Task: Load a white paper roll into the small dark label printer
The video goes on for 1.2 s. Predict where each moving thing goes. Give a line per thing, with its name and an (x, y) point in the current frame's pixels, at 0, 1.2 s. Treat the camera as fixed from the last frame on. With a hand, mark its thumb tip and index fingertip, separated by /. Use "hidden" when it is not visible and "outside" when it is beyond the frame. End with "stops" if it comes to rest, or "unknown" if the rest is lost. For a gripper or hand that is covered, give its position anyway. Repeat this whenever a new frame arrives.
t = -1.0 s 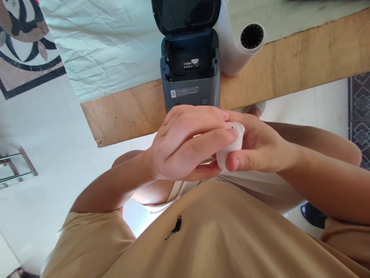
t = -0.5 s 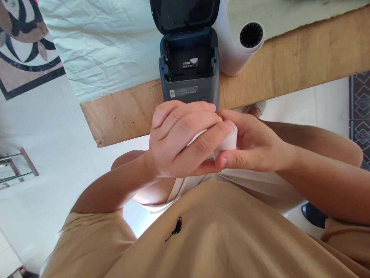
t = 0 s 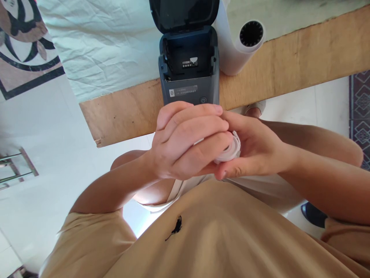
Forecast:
left hand: (232, 160)/(223, 137) (234, 161)/(238, 128)
right hand: (214, 182)/(222, 147) (206, 165)/(204, 139)

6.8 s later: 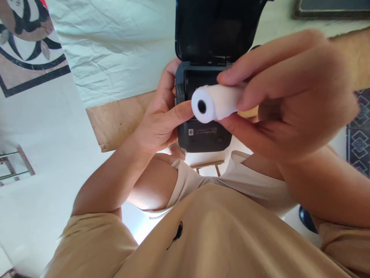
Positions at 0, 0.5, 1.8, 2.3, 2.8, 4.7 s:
small dark label printer: (205, 100) (205, 110) (207, 113) (211, 110) (212, 104) (206, 113)
white paper roll with narrow core: (219, 102) (219, 89) (210, 100) (218, 104) (332, 53) (225, 93)
left hand: (195, 71)/(187, 47) (201, 105)/(195, 64) (205, 113)/(198, 67) (199, 108)/(199, 60) (202, 100)/(197, 55) (195, 107)/(194, 60)
right hand: (231, 102)/(233, 110) (226, 96)/(224, 94) (210, 112)/(206, 101) (224, 107)/(217, 85) (348, 21)/(286, 35) (225, 108)/(222, 89)

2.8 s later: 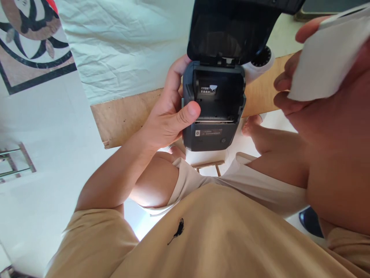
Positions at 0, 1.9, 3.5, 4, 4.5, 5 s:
small dark label printer: (214, 102) (208, 110) (215, 102) (213, 103) (213, 104) (195, 91)
white paper roll with narrow core: (330, 54) (227, 90) (217, 128) (212, 132) (211, 132) (194, 129)
left hand: (205, 96)/(200, 55) (197, 103)/(197, 59) (201, 133)/(194, 45) (208, 107)/(204, 71) (208, 116)/(203, 65) (175, 83)/(197, 74)
right hand: (344, 23)/(286, 36) (226, 106)/(223, 87) unknown

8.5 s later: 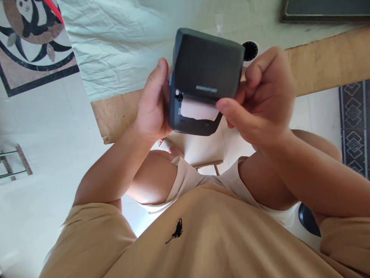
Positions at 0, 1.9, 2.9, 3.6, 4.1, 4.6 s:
small dark label printer: (205, 81) hidden (199, 83) (201, 81) (201, 83) (200, 89)
white paper roll with narrow core: (199, 109) (292, 26) (295, 18) stops
white paper roll with wide black core: (249, 53) (249, 53) (251, 80) (244, 77) (243, 76) (221, 71)
right hand: (220, 102)/(253, 91) (260, 61)/(292, 8) (235, 93)/(245, 68) (236, 96)/(236, 69) (241, 93)/(234, 65) (223, 86)/(211, 58)

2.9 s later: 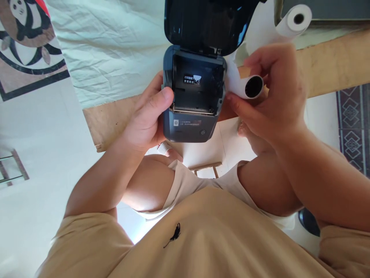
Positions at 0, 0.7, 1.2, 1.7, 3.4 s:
white paper roll with wide black core: (247, 87) (240, 85) (239, 83) (215, 81) (198, 125)
left hand: (172, 81)/(189, 72) (172, 79)/(188, 70) (174, 82)/(194, 65) (176, 83)/(190, 77) (192, 118)/(181, 58)
right hand: (232, 99)/(242, 75) (233, 103)/(232, 76) (237, 100)/(229, 72) (218, 95)/(205, 67) (218, 106)/(218, 56)

